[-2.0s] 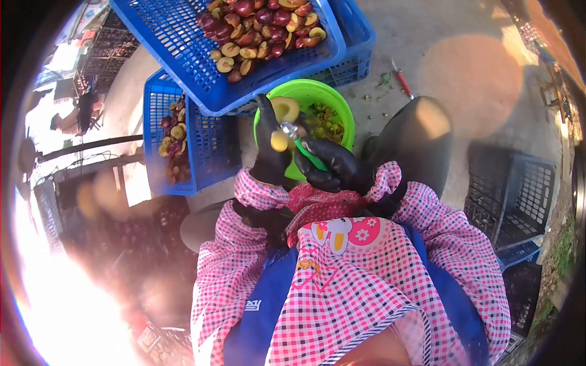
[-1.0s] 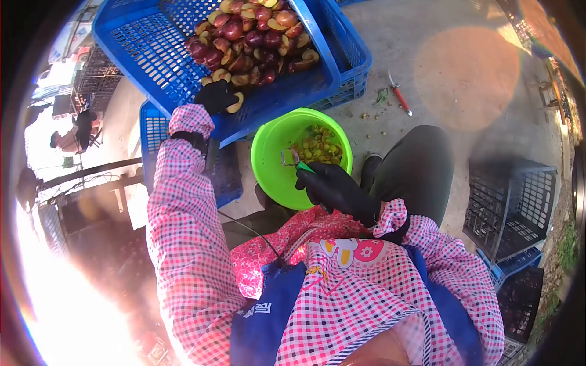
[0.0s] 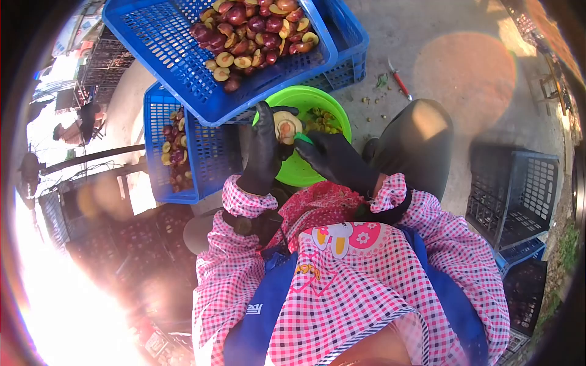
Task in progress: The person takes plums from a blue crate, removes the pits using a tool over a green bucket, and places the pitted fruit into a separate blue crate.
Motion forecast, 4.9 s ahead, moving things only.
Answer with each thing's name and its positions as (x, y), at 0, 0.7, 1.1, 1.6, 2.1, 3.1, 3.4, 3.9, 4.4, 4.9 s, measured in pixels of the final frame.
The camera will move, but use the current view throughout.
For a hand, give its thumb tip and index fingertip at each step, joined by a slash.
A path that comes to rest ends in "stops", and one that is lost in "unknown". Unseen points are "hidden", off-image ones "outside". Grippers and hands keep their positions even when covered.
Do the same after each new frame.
green-handled pitting tool: (300, 137) (296, 154) (304, 139) (330, 99) (306, 127) (299, 144) (304, 153) (303, 140) (300, 123) (298, 125)
plum half: (287, 127) (246, 85) hidden hidden hidden hidden hidden hidden hidden hidden
pair of plum halves: hidden hidden (288, 65) (300, 129) (276, 151) (286, 148) (288, 139) hidden hidden hidden
left hand: (259, 105)/(293, 118) (266, 82)/(240, 59) (304, 43)/(305, 42) (305, 129)/(301, 111) (260, 136)/(288, 139) (261, 127)/(291, 127) (264, 132)/(297, 118) (205, 126)/(194, 124) (245, 62)/(250, 51) (268, 99)/(278, 98)
right hand: (298, 148)/(308, 146) (298, 159)/(305, 171) (303, 146)/(307, 153) (326, 110)/(323, 112) (301, 142)/(308, 143) (297, 153)/(309, 158) (310, 140)/(313, 175) (311, 137)/(305, 167) (303, 128)/(301, 152) (297, 134)/(302, 135)

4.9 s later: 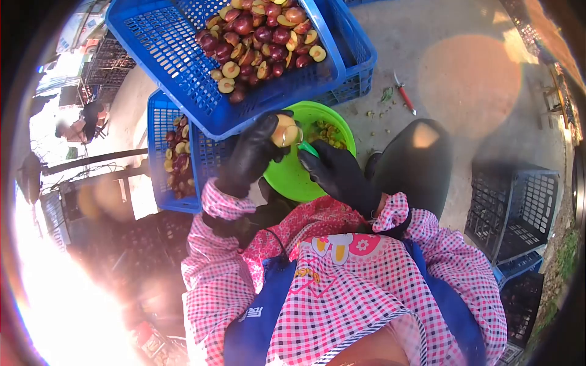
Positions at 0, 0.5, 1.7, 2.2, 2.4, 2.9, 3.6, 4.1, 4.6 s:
green-handled pitting tool: (305, 146) (304, 160) (304, 165) (309, 160) (343, 120) (310, 161) (305, 165) (306, 166) (309, 190)
plum half: (285, 131) (290, 150) hidden hidden hidden hidden hidden hidden hidden
pair of plum halves: hidden hidden (256, 82) (260, 86) (275, 87) (286, 162) (290, 171) (293, 166) (285, 158)
left hand: (275, 119)/(285, 117) (266, 130)/(296, 137) (273, 68)/(273, 65) (272, 72)/(275, 67) (273, 67)/(291, 64) (261, 142)/(293, 137) (270, 143)/(299, 150) (277, 131)/(299, 143) (247, 133)/(292, 133)
right hand: (304, 156)/(308, 156) (302, 178)/(299, 171) (303, 173)/(310, 176) (305, 171)/(308, 167) (329, 133)/(321, 135) (311, 171)/(316, 162) (304, 176)/(311, 166) (305, 171)/(316, 187) (311, 180)/(316, 212)

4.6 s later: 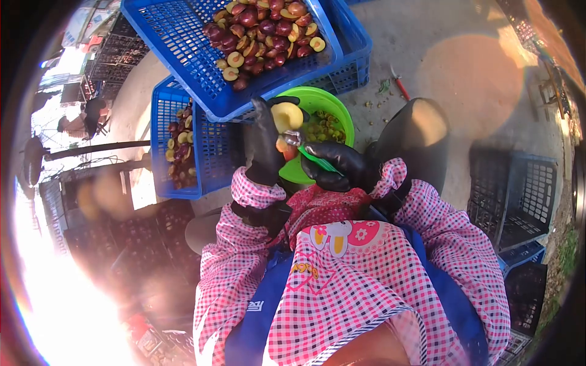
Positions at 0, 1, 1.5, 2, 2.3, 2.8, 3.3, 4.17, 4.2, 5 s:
green-handled pitting tool: (309, 154) (311, 120) (309, 127) (302, 134) (305, 143) (291, 144) (300, 134) (305, 135) (305, 135) (297, 149)
plum half: (235, 59) (249, 59) (288, 122) (287, 124) (292, 118) hidden hidden hidden hidden hidden
pair of plum halves: hidden hidden (231, 69) (231, 69) (231, 69) (231, 73) (248, 90) (290, 135) (291, 135) (285, 123)
left hand: (252, 100)/(294, 104) (250, 62)/(242, 53) (285, 121)/(287, 113) (263, 107)/(294, 112) (270, 102)/(300, 106) (232, 70)/(235, 67) (236, 72)/(237, 60) (271, 112)/(295, 112) (271, 112)/(296, 113) (264, 94)/(294, 110)
right hand: (311, 144)/(315, 176) (304, 124)/(308, 133) (308, 139)/(318, 134) (298, 142)/(310, 143) (303, 132)/(311, 164) (291, 151)/(300, 170) (296, 141)/(300, 152) (301, 144)/(311, 143) (301, 144)/(310, 143) (298, 149)/(304, 175)

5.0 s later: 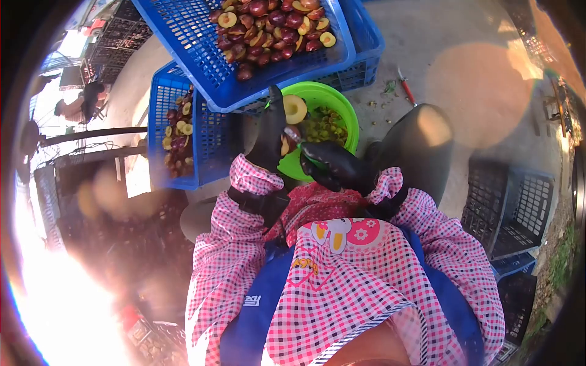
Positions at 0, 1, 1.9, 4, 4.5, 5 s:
green-handled pitting tool: (303, 147) (313, 125) (313, 127) (326, 116) (325, 116) (320, 120)
plum half: hidden (250, 76) (298, 115) hidden hidden hidden
pair of plum halves: hidden hidden hidden (286, 33) (304, 115) (306, 120)
left hand: (273, 88)/(301, 106) (252, 73)/(255, 70) (275, 99)/(298, 98) (298, 22)/(303, 24) (288, 92)/(311, 93) (286, 96)/(310, 100)
right hand: (304, 148)/(309, 175) (311, 129)/(311, 141) (313, 133)/(314, 143) (327, 119)/(320, 135) (323, 126)/(329, 125) (317, 129)/(321, 132)

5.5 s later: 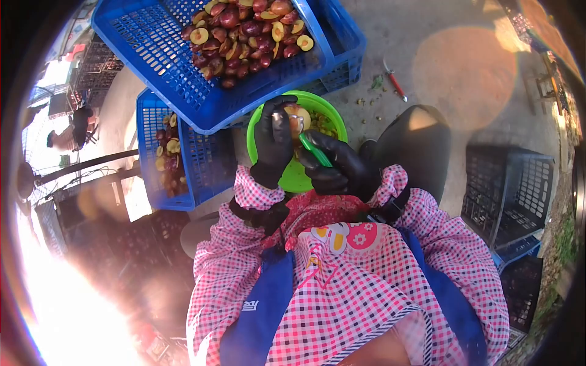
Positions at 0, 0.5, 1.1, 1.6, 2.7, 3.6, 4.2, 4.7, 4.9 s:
green-handled pitting tool: (309, 146) (306, 149) (324, 118) (335, 119) (304, 142) (299, 146) (323, 111) (308, 137) (304, 138)
pair of plum halves: (296, 121) (196, 127) hidden hidden hidden hidden hidden hidden hidden
plum half: hidden hidden hidden (295, 40) (290, 132) hidden hidden hidden hidden
pair of plum halves: hidden hidden hidden hidden hidden (254, 45) (283, 105) (283, 146) (286, 148)
left hand: (278, 113)/(294, 100) (191, 120)/(197, 115) (282, 36)/(278, 30) (299, 37)/(293, 28) (267, 110)/(278, 96) (262, 21)/(261, 18) (287, 96)/(285, 82) (265, 122)/(285, 114) (266, 121)/(288, 114)
right hand: (313, 134)/(315, 169) (311, 146)/(308, 173) (327, 121)/(319, 148) (327, 131)/(319, 140) (301, 153)/(311, 148) (297, 155)/(300, 166) (320, 131)/(323, 119) (309, 149)/(319, 146) (304, 152)/(312, 148)

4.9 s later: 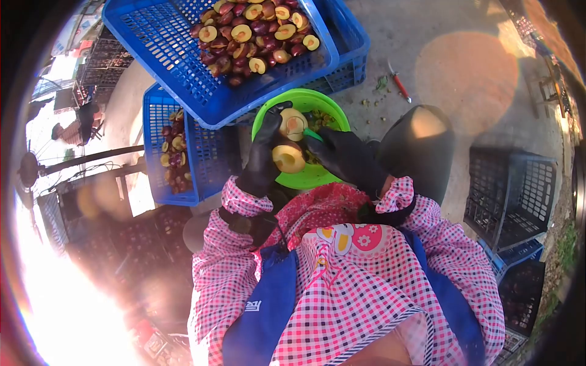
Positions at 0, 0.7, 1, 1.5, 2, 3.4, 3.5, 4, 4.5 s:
green-handled pitting tool: (309, 133) (310, 151) (312, 153) (309, 145) (311, 125) (314, 143) (313, 143) (304, 146) (314, 124)
pair of plum halves: (290, 141) (293, 145) (298, 140) (148, 126) hidden hidden hidden hidden hidden
plum half: (257, 65) (257, 65) (257, 65) (257, 65) (264, 63) (302, 114) (302, 103) hidden hidden
pair of plum halves: hidden hidden hidden hidden hidden hidden hidden (270, 66) (288, 126)
left hand: (272, 114)/(293, 109) (283, 118)/(299, 120) (284, 114)/(299, 111) (168, 116)/(157, 119) (258, 64)/(255, 53) (262, 84)/(302, 98) (269, 73)/(299, 84) (291, 47)/(284, 45) (273, 95)/(295, 103)
right hand: (308, 146)/(317, 143) (311, 144)/(315, 173) (315, 145)/(320, 176) (317, 143)/(311, 173) (317, 129)/(310, 158) (315, 137)/(310, 167) (320, 137)/(314, 169) (305, 153)/(309, 161) (314, 135)/(313, 133)

